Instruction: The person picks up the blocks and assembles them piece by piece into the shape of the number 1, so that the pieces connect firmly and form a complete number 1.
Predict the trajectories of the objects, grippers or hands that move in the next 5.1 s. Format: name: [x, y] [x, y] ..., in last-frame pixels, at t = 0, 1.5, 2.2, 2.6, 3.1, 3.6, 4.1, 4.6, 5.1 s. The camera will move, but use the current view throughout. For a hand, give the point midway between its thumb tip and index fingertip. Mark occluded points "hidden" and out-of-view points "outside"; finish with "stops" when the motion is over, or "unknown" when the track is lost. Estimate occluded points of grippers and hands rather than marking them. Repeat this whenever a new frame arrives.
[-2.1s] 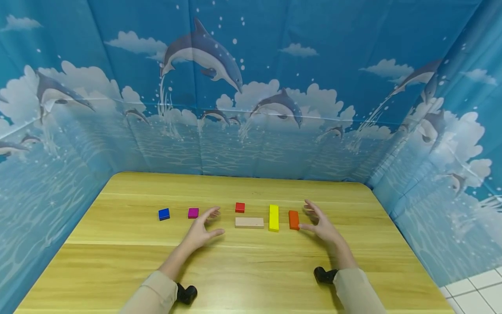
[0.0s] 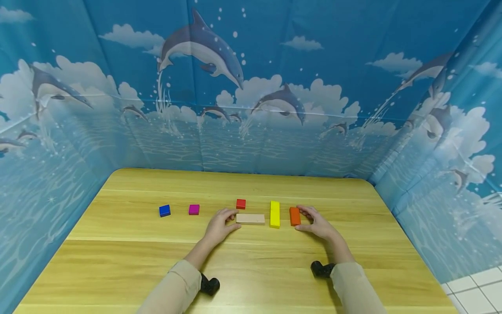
plain wooden rectangular block: [250, 219] [249, 218] [250, 233] [248, 249] [246, 261] [246, 268] stops
left hand: [248, 219] [247, 220] [246, 235] [243, 250] [242, 263] [243, 269] stops

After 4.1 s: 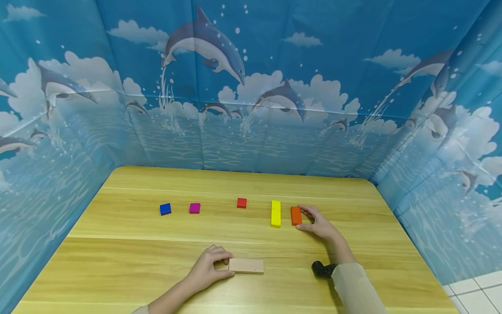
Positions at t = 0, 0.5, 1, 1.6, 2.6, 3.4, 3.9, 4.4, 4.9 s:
orange rectangular block: [296, 215] [296, 215] [296, 215] [297, 213] [266, 224] [252, 236] [249, 242] [249, 244] [247, 246]
right hand: [305, 215] [304, 216] [305, 216] [306, 212] [275, 224] [261, 236] [257, 241] stops

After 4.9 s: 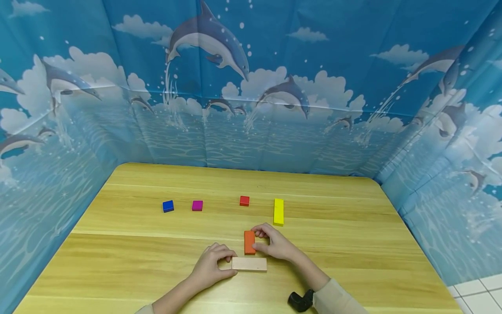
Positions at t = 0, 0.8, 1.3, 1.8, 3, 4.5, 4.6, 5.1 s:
right hand: [260, 238] [259, 243] [259, 244] [259, 243] [289, 210] stops

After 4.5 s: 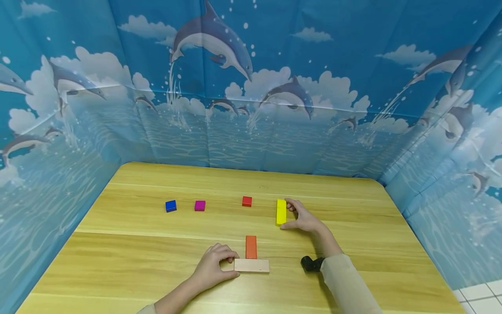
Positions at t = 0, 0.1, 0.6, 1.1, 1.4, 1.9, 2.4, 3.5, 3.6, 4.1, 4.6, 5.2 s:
yellow rectangular block: [281, 212] [281, 212] [281, 212] [273, 212] [267, 213] [259, 215] [255, 216] [251, 217] [251, 217] [251, 220] stops
right hand: [290, 212] [290, 212] [290, 212] [283, 211] [276, 211] [268, 213] [264, 214] [261, 212] [261, 212] [261, 214] stops

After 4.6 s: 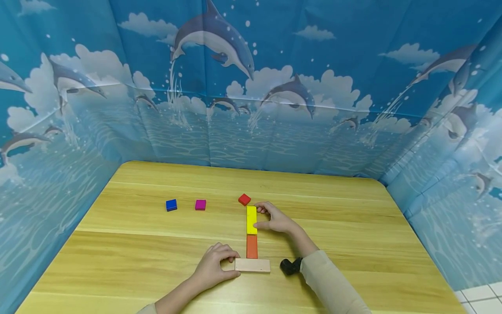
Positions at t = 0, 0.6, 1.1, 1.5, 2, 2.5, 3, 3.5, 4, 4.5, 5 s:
right hand: [262, 215] [262, 216] [262, 216] [263, 202] [257, 197] [254, 197] [253, 197] [253, 198] [255, 196] [262, 193] [264, 197]

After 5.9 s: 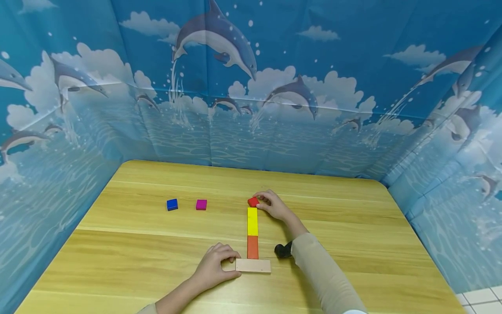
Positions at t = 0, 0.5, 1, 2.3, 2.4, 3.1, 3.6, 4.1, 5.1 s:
left hand: [249, 268] [249, 268] [247, 262] [183, 201] [181, 200] [179, 203] [178, 205] [178, 204] [178, 200]

